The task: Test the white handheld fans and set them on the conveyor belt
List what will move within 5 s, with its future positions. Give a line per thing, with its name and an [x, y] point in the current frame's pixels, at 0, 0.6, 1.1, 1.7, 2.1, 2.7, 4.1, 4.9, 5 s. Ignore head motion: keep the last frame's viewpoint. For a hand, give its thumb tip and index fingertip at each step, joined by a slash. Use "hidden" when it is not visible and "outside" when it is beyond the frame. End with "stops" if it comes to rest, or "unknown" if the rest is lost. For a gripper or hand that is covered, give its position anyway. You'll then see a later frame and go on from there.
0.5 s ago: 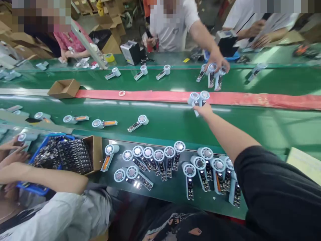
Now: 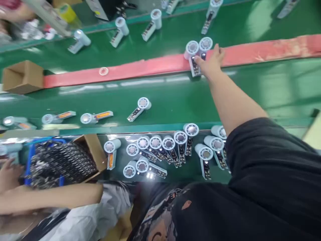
white handheld fan: [140, 108] [151, 105] [165, 120] hidden hidden hidden hidden hidden hidden
white handheld fan: [205, 159] [203, 154] [223, 161] [260, 158] [284, 164] [284, 168] [272, 165] [273, 182] [288, 192]
right hand: [199, 61]/[209, 65] [198, 165]/[201, 162] [225, 168]/[214, 165] [251, 172]/[242, 157] [272, 175]/[258, 155] [261, 188]/[261, 159] [249, 187]/[253, 159] [243, 200]/[254, 169] [254, 210]/[263, 175]

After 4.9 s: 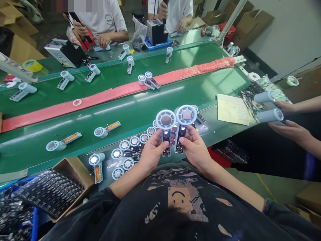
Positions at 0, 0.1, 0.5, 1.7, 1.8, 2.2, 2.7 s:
white handheld fan: [166, 129] [169, 129] [182, 129] [199, 136] [197, 137] [180, 142] [167, 159]
white handheld fan: [185, 125] [187, 124] [201, 123] [219, 129] [216, 129] [198, 135] [198, 149]
left hand: [170, 141]/[167, 129] [174, 142]/[172, 130] [189, 143]/[183, 130] [214, 149]/[199, 136] [213, 149]/[197, 138] [192, 150]/[181, 144] [170, 166]/[168, 165]
right hand: [178, 138]/[182, 125] [181, 139]/[185, 126] [198, 138]/[196, 123] [222, 144]/[211, 129] [218, 145]/[209, 129] [199, 149]/[194, 137] [201, 155]/[198, 152]

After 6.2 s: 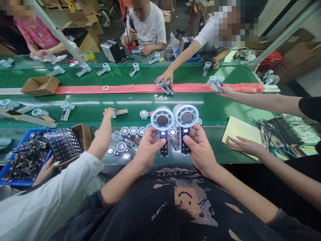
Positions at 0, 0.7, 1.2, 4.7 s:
white handheld fan: [163, 127] [173, 127] [175, 127] [174, 84]
white handheld fan: [186, 125] [190, 125] [193, 125] [180, 84]
left hand: [169, 139]/[163, 128] [170, 132]/[168, 124] [173, 133]/[171, 124] [152, 149]/[150, 142]
right hand: [183, 135]/[186, 124] [183, 134]/[193, 128] [187, 134]/[194, 130] [155, 138]/[156, 138]

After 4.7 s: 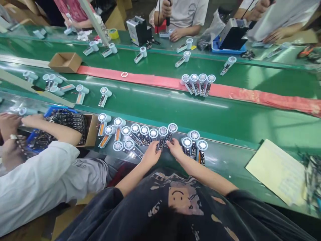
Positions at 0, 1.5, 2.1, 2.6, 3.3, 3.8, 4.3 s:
white handheld fan: [187, 146] [177, 156] [165, 162] [166, 155] [169, 147] [165, 152] [168, 156]
white handheld fan: [202, 150] [200, 153] [199, 150] [198, 157] [197, 156] [190, 157] [195, 162]
left hand: [160, 151]/[159, 143] [180, 159]/[177, 159] [168, 167]/[162, 163] [168, 167]/[168, 154] [169, 163]/[170, 144] [167, 168]/[169, 149] [167, 175]/[171, 151]
right hand: [165, 139]/[166, 139] [200, 160]/[201, 155] [198, 157]/[200, 151] [199, 165]/[189, 160] [181, 164]/[194, 151] [181, 167]/[190, 155] [179, 171]/[192, 157]

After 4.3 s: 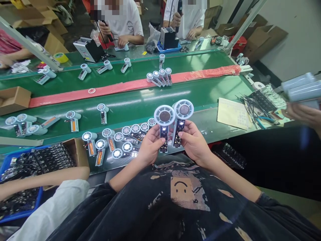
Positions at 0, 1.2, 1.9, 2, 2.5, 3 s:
white handheld fan: [164, 124] [158, 120] [158, 121] [158, 121] [159, 120] [163, 120]
left hand: [169, 138]/[164, 125] [162, 134]/[160, 123] [161, 134]/[159, 123] [162, 134]/[159, 123] [162, 134]/[160, 124] [165, 133]/[163, 122]

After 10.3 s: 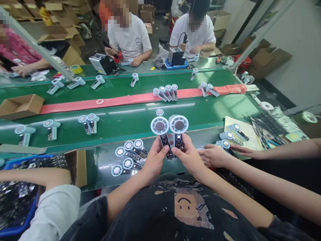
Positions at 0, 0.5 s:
white handheld fan: [161, 133] [132, 162]
white handheld fan: [179, 132] [140, 160]
left hand: [170, 145]/[168, 134] [148, 175]/[142, 166]
right hand: [171, 147]/[172, 131] [155, 157]/[149, 146]

